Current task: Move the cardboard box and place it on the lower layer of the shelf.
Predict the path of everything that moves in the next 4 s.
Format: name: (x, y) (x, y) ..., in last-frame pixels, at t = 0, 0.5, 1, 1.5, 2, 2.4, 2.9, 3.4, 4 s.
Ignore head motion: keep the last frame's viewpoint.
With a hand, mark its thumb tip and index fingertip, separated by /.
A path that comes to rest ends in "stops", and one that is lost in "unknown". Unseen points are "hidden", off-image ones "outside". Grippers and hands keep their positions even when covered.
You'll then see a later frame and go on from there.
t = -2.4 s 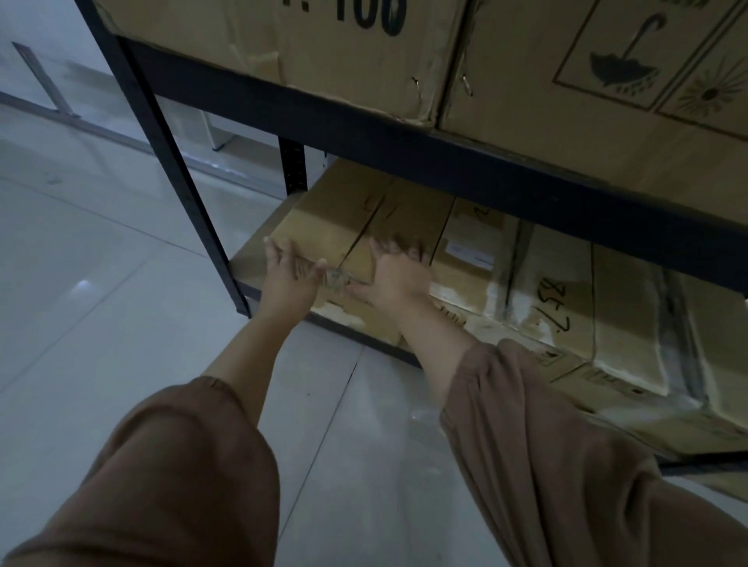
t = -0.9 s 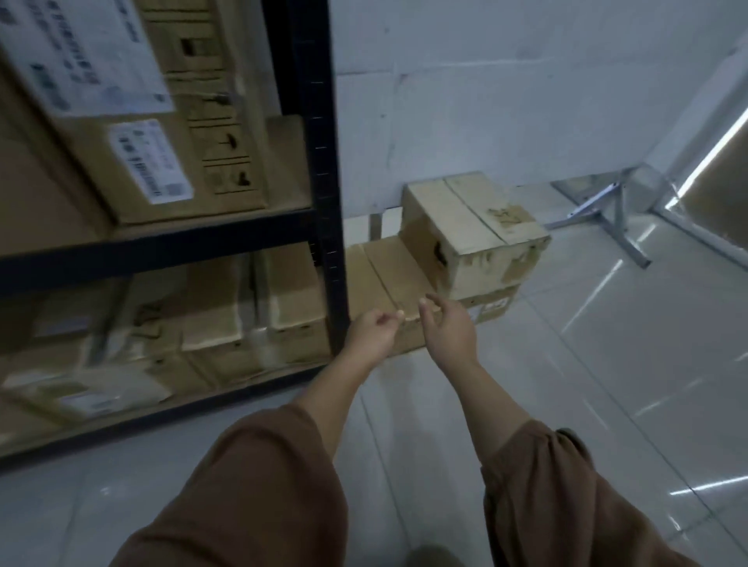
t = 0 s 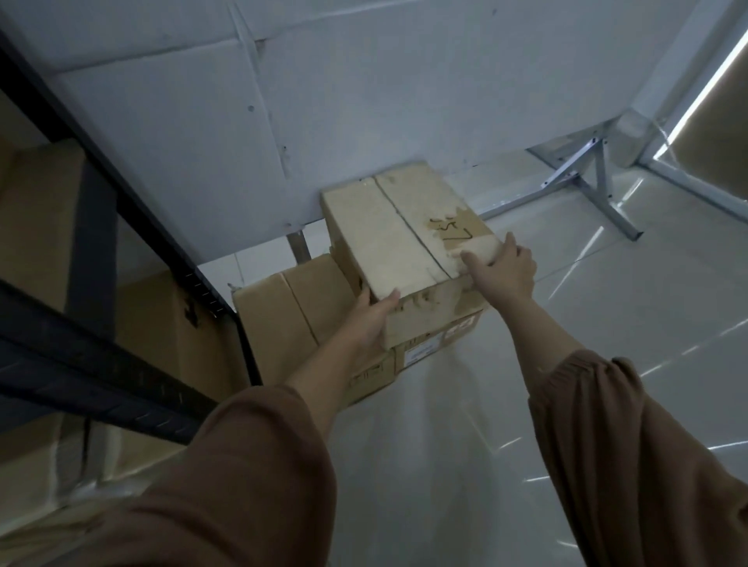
pale worn cardboard box with torn patches: (409, 251) (368, 315) (372, 353) outside outside hidden hidden hidden outside
left hand: (397, 290)/(381, 283) (304, 328)/(289, 353) (332, 368)/(314, 364) (264, 560)/(281, 554) outside unknown
right hand: (465, 251)/(511, 235) (460, 314)/(459, 317) (456, 356)/(456, 354) (492, 508)/(467, 496) outside unknown

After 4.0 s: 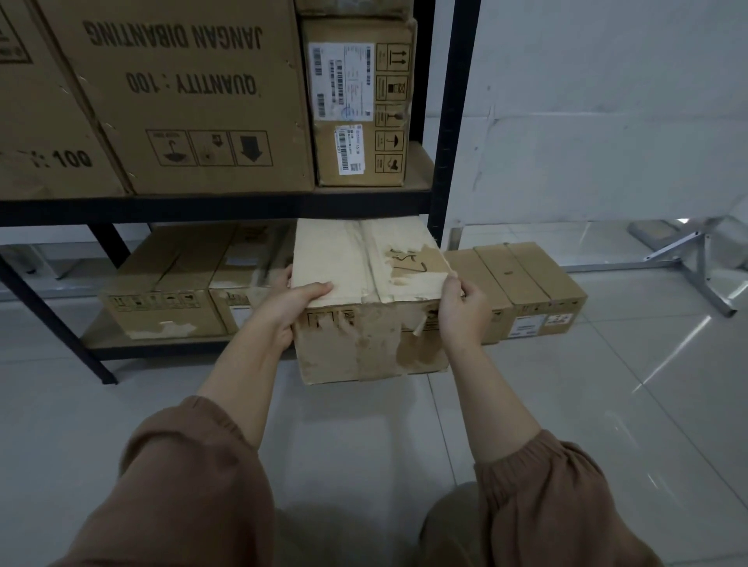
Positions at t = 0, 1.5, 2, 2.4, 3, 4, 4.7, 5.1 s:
pale worn cardboard box with torn patches: (370, 299) (362, 250) (369, 249) stops
plain brown cardboard box: (482, 284) (482, 284) (482, 284) (482, 284) (463, 281) (477, 336) (480, 370) (476, 379)
left hand: (334, 285)/(302, 268) (345, 214)/(319, 230) (385, 287)/(367, 300) (473, 298)/(454, 310) (459, 295)/(424, 307) (448, 331)/(430, 340) (462, 336)/(440, 344) (447, 334)/(431, 340)
right hand: (455, 275)/(438, 285) (392, 228)/(429, 262) (453, 275)/(457, 280) (508, 294)/(511, 304) (501, 307)/(512, 307) (509, 320)/(520, 336) (508, 345)/(519, 367) (506, 343)/(532, 365)

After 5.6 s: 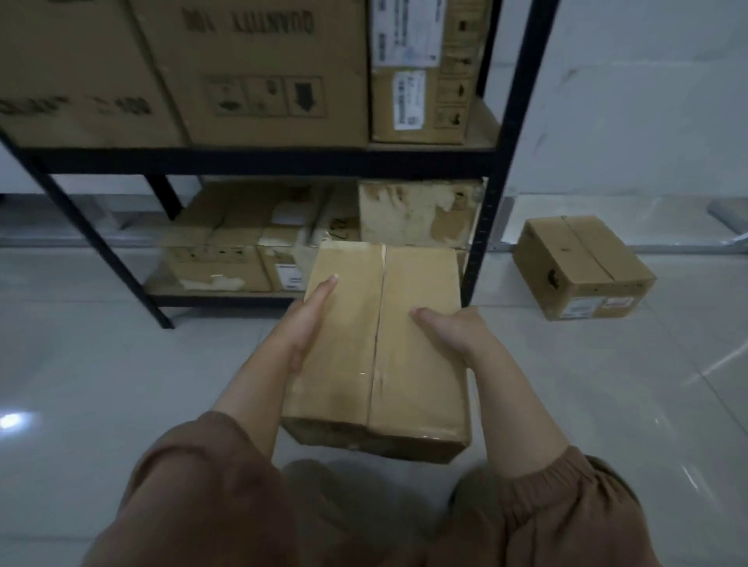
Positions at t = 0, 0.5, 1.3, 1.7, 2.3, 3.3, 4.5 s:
plain brown cardboard box: (380, 345) (283, 294) (291, 254) (296, 243) (295, 246) (303, 225) (302, 220)
left hand: (335, 275)/(323, 299) (230, 223)/(211, 251) (260, 214)/(239, 221) (267, 197)/(235, 200) (257, 215)/(236, 213) (276, 197)/(239, 184) (504, 280)/(498, 295)
right hand: (410, 303)/(456, 311) (308, 253)/(334, 253) (320, 212)/(338, 208) (288, 222)/(335, 186) (293, 294)/(305, 214) (318, 203)/(336, 188) (535, 263)/(535, 263)

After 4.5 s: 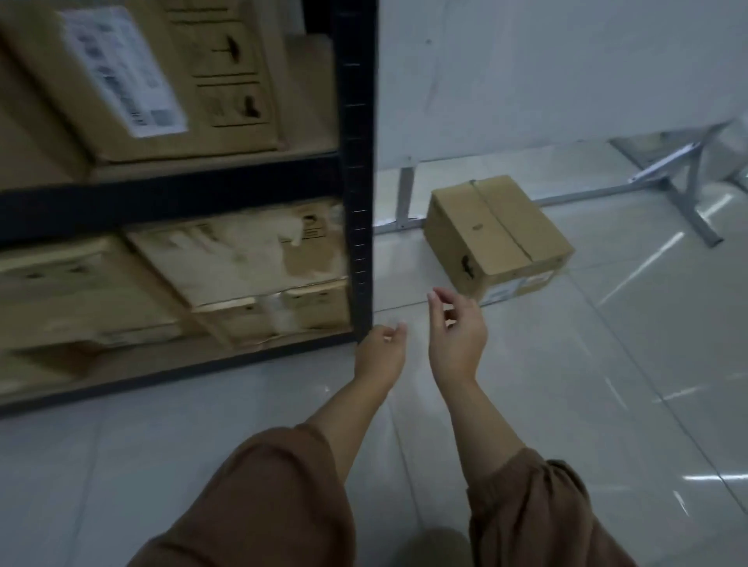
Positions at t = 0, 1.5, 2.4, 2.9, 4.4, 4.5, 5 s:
brown cardboard box with red-marked white label: (497, 237) (528, 289) (438, 390) (278, 479) outside outside outside
left hand: (399, 319)/(397, 332) (504, 278)/(481, 279) (388, 412)/(361, 400) outside/(102, 534) outside outside outside
right hand: (434, 295)/(435, 291) (528, 304)/(583, 283) (491, 377)/(545, 382) (272, 511)/(347, 488) outside outside outside

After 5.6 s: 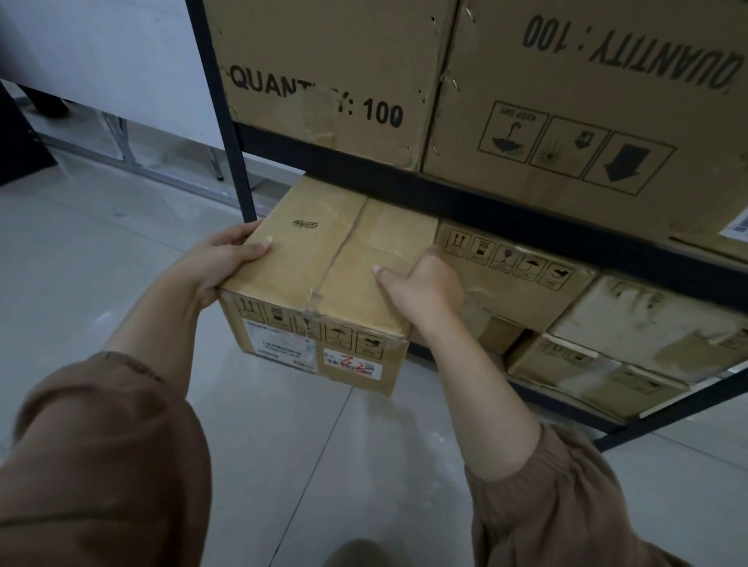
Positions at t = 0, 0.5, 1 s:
brown cardboard box with red-marked white label: (330, 278) (352, 257) (366, 237)
left hand: (270, 242)/(268, 224) (253, 193)/(260, 210) (327, 195)/(279, 208)
right hand: (379, 261)/(423, 250) (367, 287)/(409, 226) (407, 244)/(422, 229)

